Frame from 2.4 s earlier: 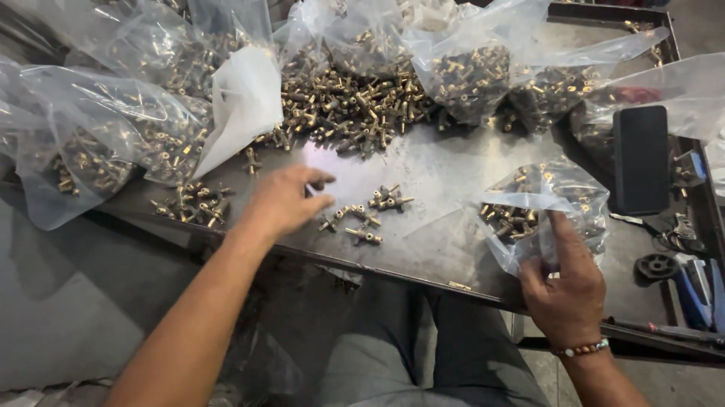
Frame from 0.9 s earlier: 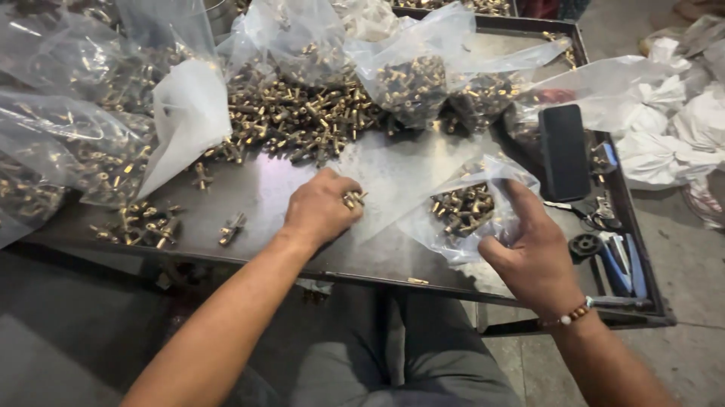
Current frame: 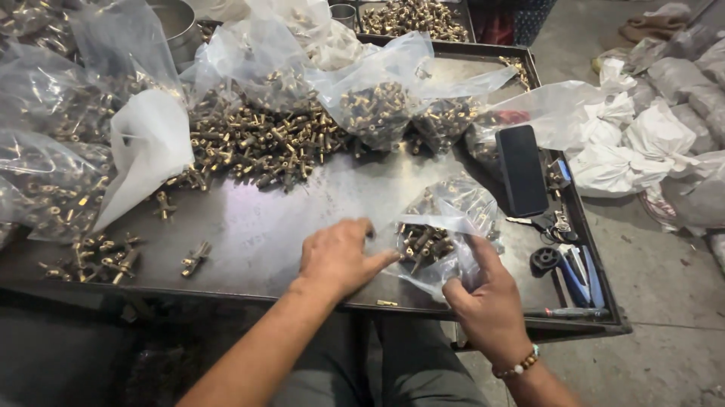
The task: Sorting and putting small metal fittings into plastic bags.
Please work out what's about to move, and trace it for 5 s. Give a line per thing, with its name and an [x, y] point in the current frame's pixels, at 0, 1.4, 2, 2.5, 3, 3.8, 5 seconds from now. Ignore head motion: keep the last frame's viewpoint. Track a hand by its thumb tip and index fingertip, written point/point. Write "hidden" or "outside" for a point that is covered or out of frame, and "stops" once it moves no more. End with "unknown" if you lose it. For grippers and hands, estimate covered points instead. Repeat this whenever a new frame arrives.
clear plastic bag full of brass fittings: [442, 234] [420, 149] stops
clear plastic bag: hidden hidden hidden hidden hidden [347, 202] [490, 224]
left hand: [394, 250]/[370, 215] [325, 189]/[320, 176] [193, 154]/[173, 127] [143, 116]/[156, 100] [120, 82]/[127, 84] [341, 152]/[334, 139] [464, 233]/[484, 221]
right hand: [447, 282]/[460, 229] [430, 239]/[439, 195] [396, 270]/[395, 237] [396, 271]/[395, 242] [395, 268]/[394, 241] [364, 280]/[389, 220] [446, 258]/[461, 223]

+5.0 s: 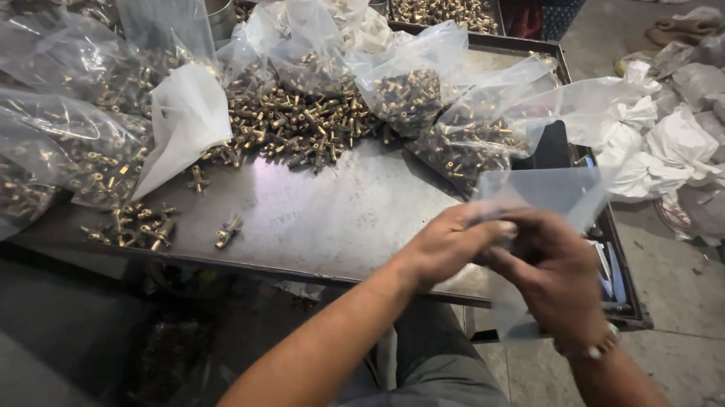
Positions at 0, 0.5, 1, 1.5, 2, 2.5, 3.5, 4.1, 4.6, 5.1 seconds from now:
clear plastic bag: [538, 220] [474, 224] [481, 225] [463, 221] [483, 238] [502, 229] [480, 238] [482, 233] [480, 231] [462, 223]
handful of brass fittings: hidden hidden hidden hidden hidden hidden [357, 219] [357, 219] [373, 217] [377, 220]
left hand: [509, 229]/[529, 218] [406, 216]/[396, 214] [410, 229]/[427, 212] [396, 219]/[411, 212] [433, 180]/[421, 150] [346, 150]/[333, 117] [330, 223]/[325, 205] [336, 192]/[335, 174] [381, 256]/[388, 211] [388, 238]/[389, 217]
right hand: [491, 253]/[508, 218] [444, 270]/[459, 251] [452, 270]/[446, 238] [458, 252]/[461, 229] [493, 260]/[492, 230] [494, 251]/[498, 228] [486, 257]/[487, 230] [486, 255]/[493, 227] [483, 251]/[493, 220] [461, 253]/[472, 207]

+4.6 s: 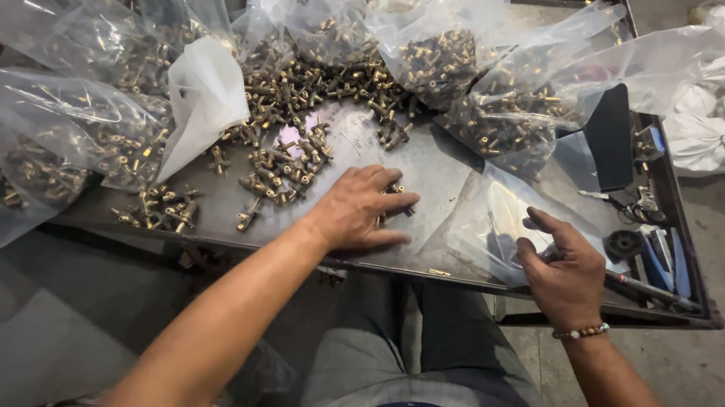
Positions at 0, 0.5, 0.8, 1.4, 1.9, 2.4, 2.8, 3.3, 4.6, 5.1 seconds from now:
clear plastic bag: [515, 218] [495, 210] [490, 210] [499, 215] [513, 206] [500, 177] [510, 189] [533, 186] [529, 187] [526, 170]
handful of brass fittings: [394, 200] [400, 203] [386, 166] [468, 220] [483, 195] hidden hidden hidden hidden hidden
handful of brass fittings: hidden hidden hidden hidden hidden hidden hidden [368, 205] [386, 211] [396, 216]
left hand: [402, 242]/[412, 194] [411, 223]/[413, 200] [410, 172]/[406, 163] [445, 234]/[446, 207] [463, 167]/[472, 152] [423, 178]/[441, 167] [318, 201]/[307, 175] [339, 247]/[337, 202] [385, 172]/[387, 159] [408, 225]/[405, 212]
right hand: [518, 241]/[532, 207] [491, 243]/[507, 192] [481, 239]/[497, 185] [488, 232]/[503, 195] [534, 210]/[550, 156] [513, 217]/[528, 148] [509, 231]/[522, 189] [533, 219]/[563, 186] [526, 221]/[557, 182] [527, 210]/[563, 158]

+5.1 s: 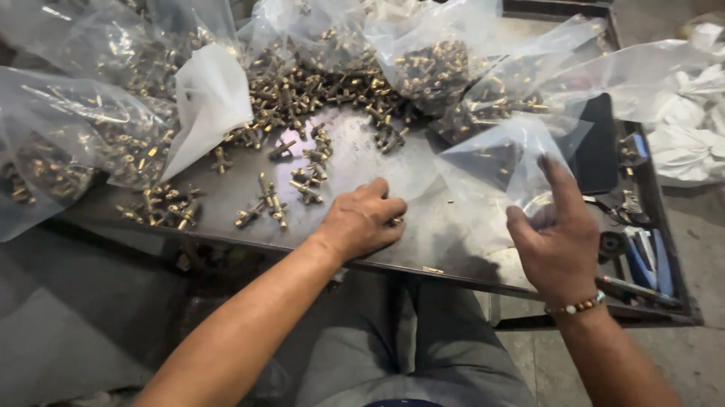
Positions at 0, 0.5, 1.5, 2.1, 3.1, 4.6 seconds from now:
clear plastic bag: [512, 172] [528, 166] [508, 195] [510, 190] [512, 191] [543, 157]
handful of brass fittings: [391, 217] [480, 135] hidden hidden hidden hidden
handful of brass fittings: hidden hidden [285, 201] [382, 217] [408, 211] hidden
left hand: [402, 227]/[400, 214] [505, 136]/[500, 113] [294, 239]/[267, 171] [360, 247]/[362, 180] [420, 247]/[423, 191] [475, 150]/[477, 140]
right hand: [514, 210]/[546, 161] [478, 213]/[514, 143] [511, 236]/[544, 186] [511, 233]/[543, 185] [511, 230]/[546, 181] [576, 170]/[612, 101]

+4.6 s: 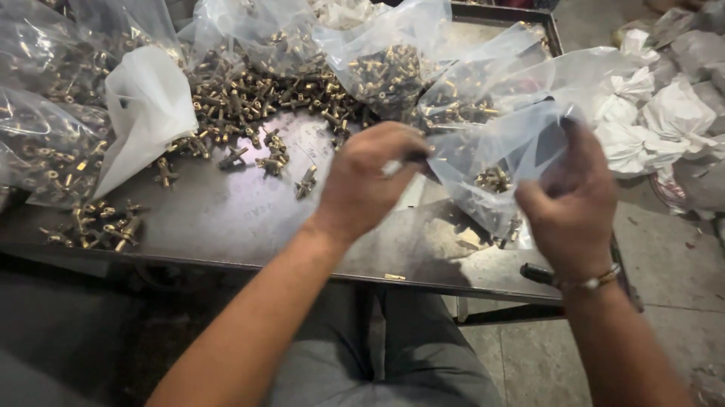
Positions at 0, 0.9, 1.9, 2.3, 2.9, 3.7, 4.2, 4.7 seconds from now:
clear plastic bag: [495, 170] [472, 200] [473, 197] [473, 196] [473, 199] [475, 197] [473, 198] [463, 198]
handful of brass fittings: [283, 164] [314, 187] [330, 224] [331, 224] [333, 225] [333, 225] [333, 225] [346, 228]
left hand: [429, 165]/[429, 154] [331, 193]/[322, 168] [317, 247]/[317, 210] [313, 245]/[312, 207] [240, 182]/[231, 154] [271, 178]/[260, 167] [317, 217]/[310, 188] [356, 239]/[348, 220]
right hand: [528, 180]/[557, 112] [471, 248]/[489, 199] [474, 246]/[492, 198] [473, 244]/[492, 196] [475, 246]/[492, 199] [476, 246]/[493, 203] [474, 245]/[492, 201] [475, 238]/[500, 177]

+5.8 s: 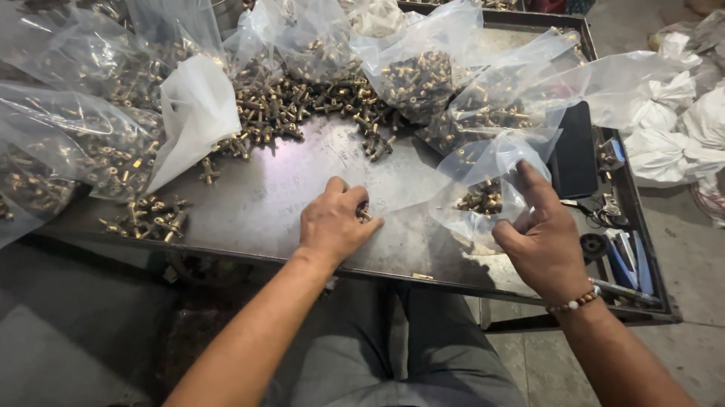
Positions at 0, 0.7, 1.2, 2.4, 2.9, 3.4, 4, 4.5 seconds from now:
clear plastic bag: [493, 190] [507, 192] [528, 180] [510, 192] stops
handful of brass fittings: [360, 210] [488, 149] hidden hidden hidden hidden hidden hidden
handful of brass fittings: hidden hidden hidden [269, 208] [328, 207] [343, 191] [356, 200] [355, 196]
left hand: [381, 223]/[364, 203] [516, 157]/[509, 151] [498, 182]/[492, 181] [275, 241]/[257, 170] [256, 226]/[243, 203] [353, 225]/[344, 157] [376, 226]/[366, 181] [367, 209]/[362, 180]
right hand: [499, 225]/[522, 162] [501, 220]/[519, 150] [559, 174]/[567, 128] [507, 237]/[517, 204] [505, 237]/[520, 204] [502, 236]/[516, 198] [501, 235]/[516, 204] [506, 236]/[519, 202]

